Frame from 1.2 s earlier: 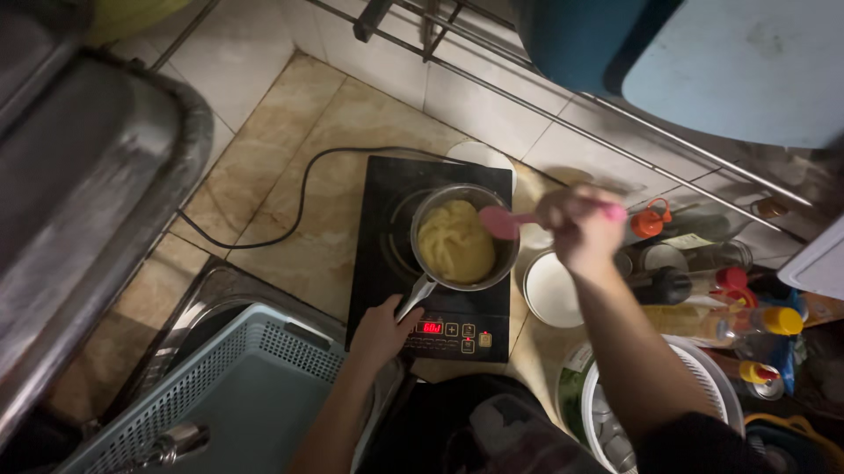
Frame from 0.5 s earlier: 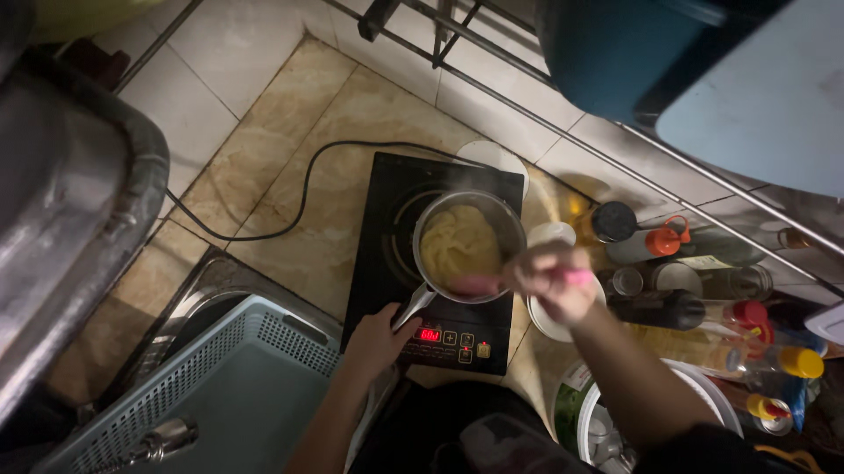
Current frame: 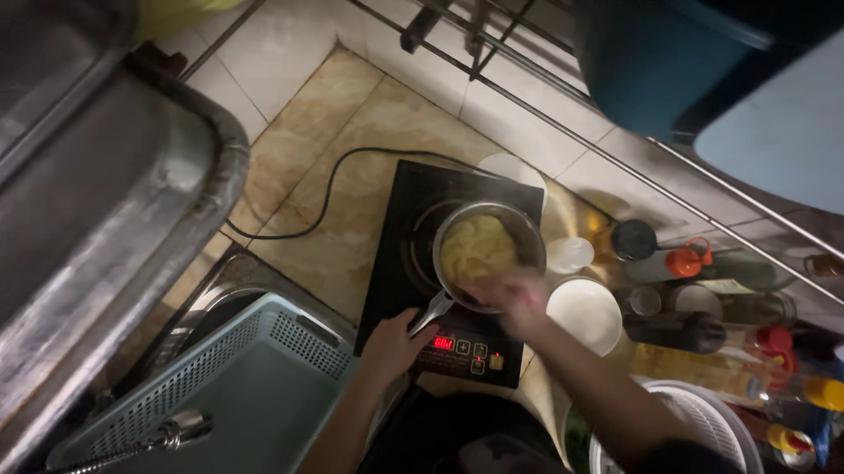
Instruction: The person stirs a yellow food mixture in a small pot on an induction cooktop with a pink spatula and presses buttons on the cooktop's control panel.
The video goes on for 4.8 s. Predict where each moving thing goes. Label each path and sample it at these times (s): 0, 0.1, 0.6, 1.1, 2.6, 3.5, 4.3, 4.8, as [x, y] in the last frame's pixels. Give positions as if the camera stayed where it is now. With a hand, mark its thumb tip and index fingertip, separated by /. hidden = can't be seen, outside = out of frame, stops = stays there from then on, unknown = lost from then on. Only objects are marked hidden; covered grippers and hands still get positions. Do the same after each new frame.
pink spatula: [498, 290] [487, 262] [539, 250] [556, 261] [562, 242] [549, 243] [486, 285] [528, 227]
right hand: [503, 279]/[496, 292] [495, 247]/[499, 246] [615, 249]/[589, 261] [622, 249]/[607, 273] [589, 246]/[581, 254] [590, 233]/[565, 239] [498, 308]/[478, 300] [526, 217]/[525, 233]

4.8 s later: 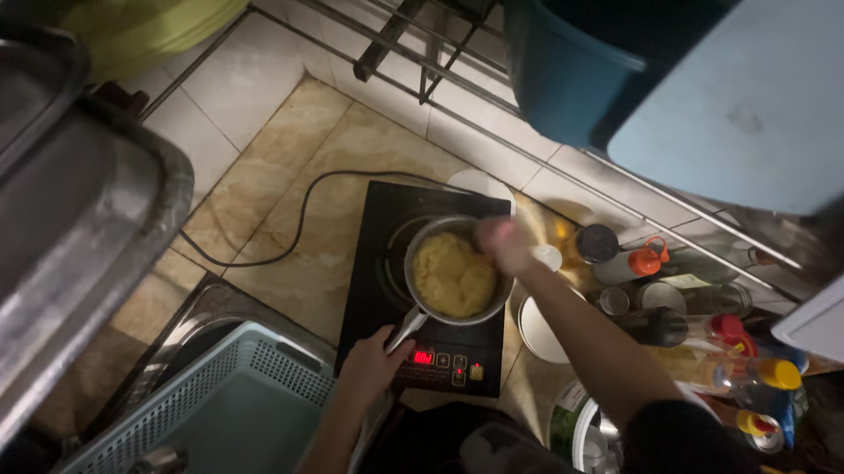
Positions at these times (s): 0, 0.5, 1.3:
pink spatula: [496, 240] [520, 265] [523, 262]
left hand: [412, 347]/[392, 329] [415, 351]/[399, 331] [417, 352]/[402, 347]
right hand: [492, 230]/[493, 245] [578, 240]/[564, 264] [592, 250]/[561, 266]

